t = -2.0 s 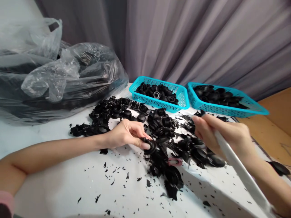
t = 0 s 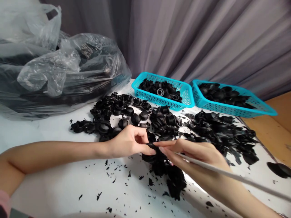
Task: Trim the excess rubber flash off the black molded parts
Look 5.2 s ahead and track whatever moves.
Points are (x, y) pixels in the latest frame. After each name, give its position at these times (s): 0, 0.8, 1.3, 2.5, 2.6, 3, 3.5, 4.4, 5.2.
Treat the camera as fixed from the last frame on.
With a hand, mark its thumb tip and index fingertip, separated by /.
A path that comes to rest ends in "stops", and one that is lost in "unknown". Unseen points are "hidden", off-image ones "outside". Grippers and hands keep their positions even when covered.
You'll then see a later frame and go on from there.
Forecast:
knife with long white wrapped handle: (223, 173) (249, 158) (257, 173) (231, 192) (225, 189) (219, 184) (265, 171) (245, 185) (188, 179)
pink thread snips: (181, 164) (181, 164) (181, 164) (181, 164) (181, 164) (181, 164) (181, 164) (181, 164) (188, 163)
black ribbed rubber boot: (150, 153) (160, 148) (158, 139) (158, 146) (157, 148) (157, 140) (155, 138) (154, 139) (140, 148)
left hand: (157, 153)/(146, 149) (161, 149)/(157, 145) (159, 135)/(163, 133) (163, 147)/(161, 144) (162, 148)/(161, 145) (157, 135)/(160, 136) (158, 150)/(159, 139) (158, 141)/(158, 137) (131, 155)/(152, 151)
right hand: (164, 149)/(166, 162) (180, 138)/(188, 154) (185, 143)/(194, 164) (170, 145)/(170, 158) (170, 144)/(168, 155) (177, 138)/(175, 147) (187, 137)/(179, 134) (174, 148)/(170, 138) (196, 168)/(169, 156)

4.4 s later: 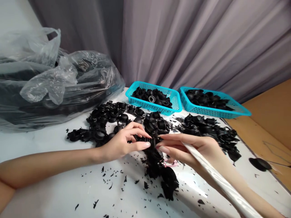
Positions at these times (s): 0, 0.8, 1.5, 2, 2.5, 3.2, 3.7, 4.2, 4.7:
knife with long white wrapped handle: (216, 176) (180, 180) (202, 188) (213, 201) (209, 162) (208, 188) (194, 191) (188, 196) (188, 198)
pink thread snips: (170, 163) (178, 163) (183, 163) (195, 169) (181, 140) (162, 158) (154, 160) (152, 161) (154, 165)
black ribbed rubber boot: (146, 142) (134, 152) (131, 159) (133, 164) (131, 159) (129, 155) (133, 154) (136, 163) (139, 166)
left hand: (149, 145)/(150, 141) (127, 159)/(146, 154) (141, 141)/(140, 160) (139, 166)/(144, 167) (135, 157)/(138, 158) (135, 134)/(135, 145) (135, 148)/(141, 149) (131, 173)/(148, 147) (139, 171)/(149, 143)
right hand: (162, 149)/(160, 141) (187, 169)/(163, 159) (185, 160)/(184, 168) (206, 166)/(195, 175) (194, 139)/(191, 145) (165, 153)/(156, 163) (153, 162)/(156, 167) (152, 166)/(153, 168) (151, 170)/(153, 172)

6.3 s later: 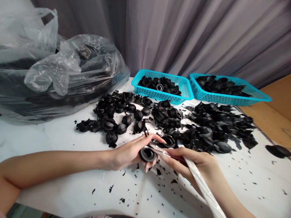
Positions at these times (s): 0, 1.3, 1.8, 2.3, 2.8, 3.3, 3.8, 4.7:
knife with long white wrapped handle: (200, 181) (196, 181) (200, 181) (196, 180) (195, 181) (195, 181) (193, 181) (197, 181)
left hand: (153, 134)/(164, 145) (152, 134)/(165, 143) (150, 131)/(166, 140) (150, 131)/(166, 140) (151, 131)/(166, 140) (151, 131)/(168, 140) (152, 130)/(170, 138) (151, 131)/(170, 137)

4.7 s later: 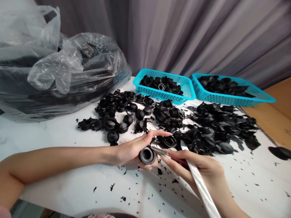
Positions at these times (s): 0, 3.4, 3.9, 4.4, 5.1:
knife with long white wrapped handle: (199, 180) hidden (232, 172) (195, 178) (184, 174)
pink thread snips: (165, 154) hidden (190, 130) (161, 147) (162, 152)
black ribbed rubber boot: (147, 155) hidden (125, 158) (132, 154) (156, 142)

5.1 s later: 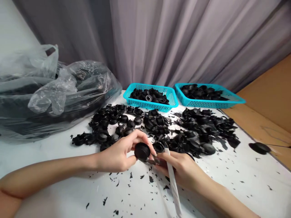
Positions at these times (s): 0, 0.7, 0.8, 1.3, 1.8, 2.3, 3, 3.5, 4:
knife with long white wrapped handle: (173, 180) (180, 172) (183, 169) (183, 179) (186, 182) (178, 168) (164, 168) (181, 172) (197, 166)
pink thread snips: (155, 162) (165, 148) (167, 145) (162, 168) (165, 170) stops
black ribbed rubber boot: (142, 151) (137, 154) (137, 154) (143, 159) (155, 151) (148, 147) (147, 149) (150, 144) (151, 144)
left hand: (140, 160)/(149, 147) (149, 167)/(155, 146) (149, 166)/(156, 146) (153, 178)/(161, 139) (161, 165)/(160, 144) (147, 150)/(146, 147) (145, 150)/(141, 151) (150, 138)/(148, 145) (149, 151)/(148, 141)
right hand: (157, 163)/(156, 162) (164, 151)/(166, 151) (165, 149)/(168, 148) (163, 159)/(162, 159) (163, 156)/(163, 166) (155, 147)/(156, 145) (163, 147)/(152, 151) (153, 149)/(157, 154) (151, 151)/(159, 152)

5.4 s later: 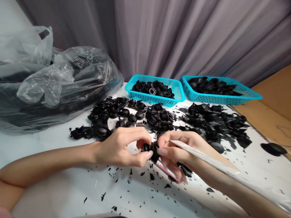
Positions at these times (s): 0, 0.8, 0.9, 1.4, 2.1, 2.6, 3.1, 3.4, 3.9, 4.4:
knife with long white wrapped handle: (225, 170) (217, 150) (215, 156) (211, 162) (208, 161) (207, 160) (199, 179) (211, 154) (211, 154) (220, 146)
black ribbed rubber boot: (151, 151) (145, 153) (145, 153) (145, 155) (145, 156) (144, 156) (146, 157) (145, 155) (145, 156) (150, 156)
left hand: (148, 151)/(150, 151) (144, 148)/(141, 154) (144, 149)/(142, 154) (144, 149)/(144, 155) (143, 151)/(143, 158) (143, 150)/(143, 157) (144, 150)/(144, 157) (144, 151)/(142, 159) (144, 151)/(144, 155) (146, 147)/(150, 150)
right hand: (155, 155)/(163, 155) (175, 133)/(175, 138) (171, 140)/(181, 151) (163, 151)/(170, 168) (160, 150)/(170, 172) (158, 148)/(167, 167) (154, 151)/(154, 162) (161, 142)/(161, 152) (162, 146)/(175, 166) (170, 136)/(173, 144)

